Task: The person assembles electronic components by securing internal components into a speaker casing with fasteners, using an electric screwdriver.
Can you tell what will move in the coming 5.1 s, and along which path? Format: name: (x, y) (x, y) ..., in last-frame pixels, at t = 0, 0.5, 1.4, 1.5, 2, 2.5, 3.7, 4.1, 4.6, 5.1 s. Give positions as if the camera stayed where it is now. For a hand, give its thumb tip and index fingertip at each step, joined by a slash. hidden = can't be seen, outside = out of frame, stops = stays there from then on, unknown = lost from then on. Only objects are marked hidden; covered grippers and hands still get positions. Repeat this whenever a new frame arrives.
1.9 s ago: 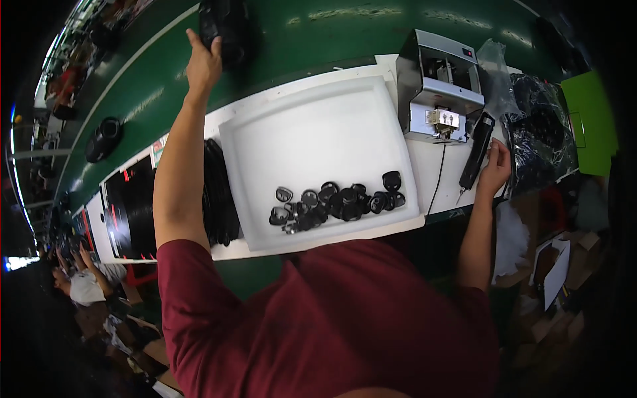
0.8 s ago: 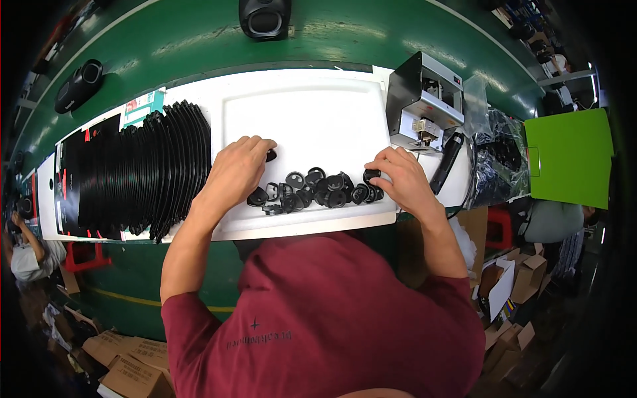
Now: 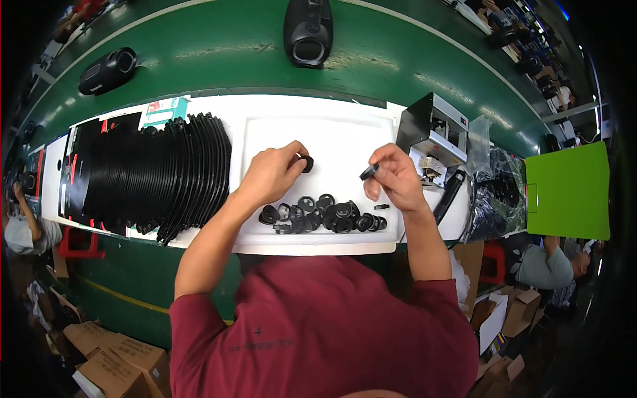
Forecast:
small black plastic cap: (306, 163) (309, 162) (302, 161) (300, 159) (299, 155) (299, 159) (298, 161) (298, 161) (309, 158) (316, 180)
small black plastic cap: (369, 171) (323, 135) (321, 136) (319, 137) (313, 152) (310, 153) (306, 154) (307, 153) (322, 137) (253, 67)
left hand: (303, 163)/(302, 158) (306, 163)/(306, 159) (298, 158)/(299, 154) (295, 156)/(296, 153) (295, 152)/(294, 150) (294, 154)/(292, 152) (295, 158)/(293, 156) (297, 157)/(293, 154) (304, 159)/(300, 154) (297, 188)/(296, 182)
right hand: (374, 175)/(370, 163) (317, 141)/(313, 125) (320, 131)/(312, 125) (318, 132)/(311, 127) (310, 147)/(314, 145) (307, 148)/(311, 146) (307, 149)/(311, 147) (307, 148)/(312, 147) (317, 134)/(319, 135) (228, 67)/(231, 68)

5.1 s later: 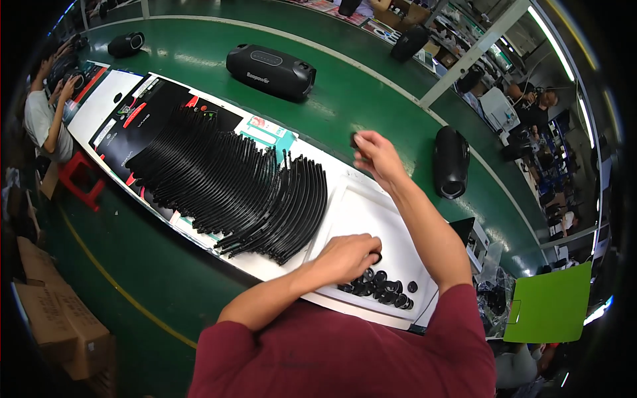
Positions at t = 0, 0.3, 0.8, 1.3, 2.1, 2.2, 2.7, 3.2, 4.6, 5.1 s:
black portable speaker: (271, 72) (271, 72) (285, 74) (291, 76) (297, 85) (300, 87) (304, 91) (316, 95) (400, 234) (393, 239)
small black plastic cap: (376, 257) (361, 291) (310, 285) (246, 217) (260, 55) (267, 57) (270, 61) (281, 66) (358, 200) (358, 212)
small black plastic cap: (354, 140) (331, 84) (323, 72) (327, 78) (332, 98) (335, 101) (340, 103) (348, 110) (436, 246) (439, 254)
left hand: (376, 259)/(376, 254) (358, 290)/(364, 284) (305, 282)/(316, 270) (262, 214)/(264, 203) (263, 52)/(262, 52) (267, 53)/(266, 52) (274, 56)/(269, 60) (281, 59)/(275, 64) (356, 209)/(353, 201) (298, 208)/(296, 184)
right hand: (359, 137)/(357, 138) (329, 81)/(332, 82) (321, 68)/(326, 72) (324, 75)/(326, 83) (333, 98)/(338, 105) (334, 99)/(338, 106) (340, 102)/(344, 109) (345, 109)/(349, 115) (438, 244)/(433, 246) (442, 251)/(437, 253)

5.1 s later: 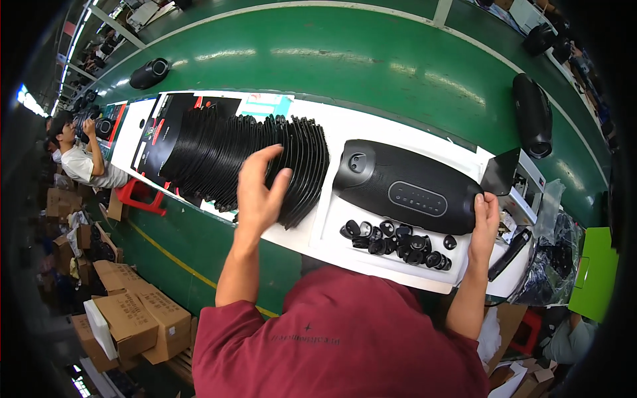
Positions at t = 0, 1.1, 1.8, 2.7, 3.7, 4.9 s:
black portable speaker: (408, 187) (429, 196) (414, 188) (428, 194) stops
curved black handle strip: hidden (435, 182) (417, 179) (434, 181) (426, 178) (429, 181)
black electric screwdriver: (510, 255) (510, 255) (517, 244) (548, 249) (557, 211) (541, 204)
left hand: (287, 175)/(279, 152) (395, 168)/(418, 162) (419, 224)/(443, 192) stops
right hand: (480, 195)/(476, 197) (456, 214)/(466, 192) (509, 243)/(525, 233) (555, 278)/(563, 222) (581, 265)/(556, 172) (570, 250)/(509, 167)

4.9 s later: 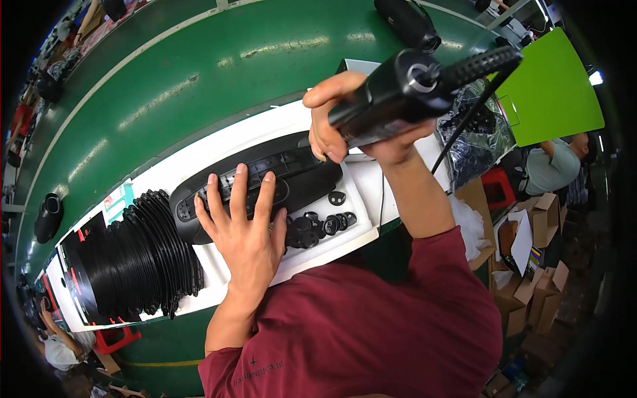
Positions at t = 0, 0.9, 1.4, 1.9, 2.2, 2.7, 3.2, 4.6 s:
black portable speaker: (257, 186) (264, 182) (263, 183) (258, 185) (255, 187) (254, 188) (260, 187) (237, 195)
curved black handle strip: (253, 174) (259, 169) (258, 170) (251, 170) (250, 170) (250, 173) (256, 172) (235, 179)
black electric screwdriver: (383, 102) (457, 98) (428, 117) (452, 123) (427, 110) (387, 97) (406, 107) (154, 191)
right hand: (457, 131)/(296, 104) (505, 134)/(357, 64) (456, 136)/(396, 104) (513, 152)/(411, 88) (507, 158)/(351, 77) (462, 130)/(321, 96) (462, 133)/(324, 96) (469, 226)/(69, 156)

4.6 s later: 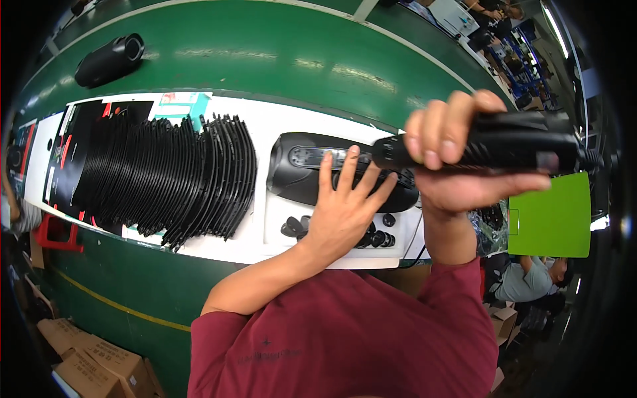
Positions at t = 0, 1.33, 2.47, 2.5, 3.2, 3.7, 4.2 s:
black portable speaker: (341, 172) (333, 166) (378, 177) (380, 177) (345, 175) (332, 169) (326, 171)
curved black handle strip: (348, 159) (330, 158) (364, 163) (365, 162) (350, 161) hidden hidden
black electric screwdriver: (483, 144) (281, 86) (489, 193) (490, 192) (492, 189) (281, 116) (277, 114)
right hand: (549, 202)/(482, 87) (417, 97)/(292, 91) (497, 215)/(471, 178) (496, 212)/(469, 178) (549, 251)/(517, 138) (424, 145)/(289, 81) (431, 146)/(287, 108)

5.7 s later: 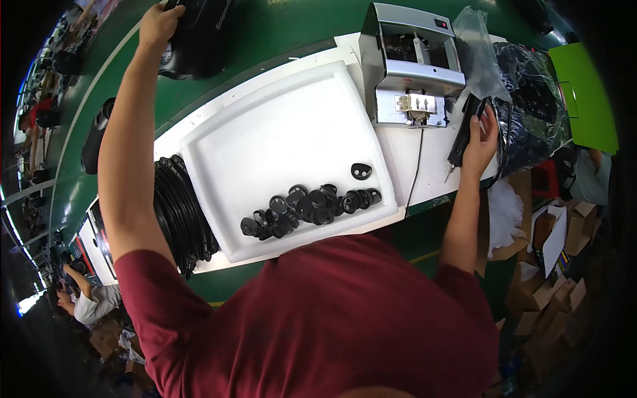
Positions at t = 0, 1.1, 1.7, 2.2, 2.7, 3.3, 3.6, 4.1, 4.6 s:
black portable speaker: (197, 30) (167, 27) stops
black portable speaker: (97, 137) (97, 137) (97, 137) (97, 137) (133, 105) (139, 98) (145, 91) (152, 87) (159, 83)
black electric screwdriver: (466, 131) (436, 169) (436, 169) hidden hidden hidden hidden hidden hidden
small black plastic cap: (249, 227) (266, 208) (249, 196) (246, 232) (215, 245) (113, 142) (113, 120) (119, 104) (126, 100)
small black plastic cap: (361, 171) (363, 173) (292, 141) (140, 78) (147, 65) (158, 59) (156, 59) (165, 53) (171, 49)
left hand: (181, 9)/(174, 9) (254, 221)/(244, 213) (232, 222)/(229, 208) (225, 253)/(217, 242) (187, 258)/(178, 248) (102, 150)/(104, 147) (102, 126)/(104, 125) (108, 110)/(109, 110) (117, 103)/(116, 103)
right hand: (475, 120)/(487, 110) (370, 176)/(365, 158) (296, 135)/(285, 126) (138, 79)/(138, 76) (144, 61)/(149, 57) (155, 58)/(164, 59) (153, 58)/(164, 59) (162, 54)/(176, 51) (168, 48)/(182, 45)

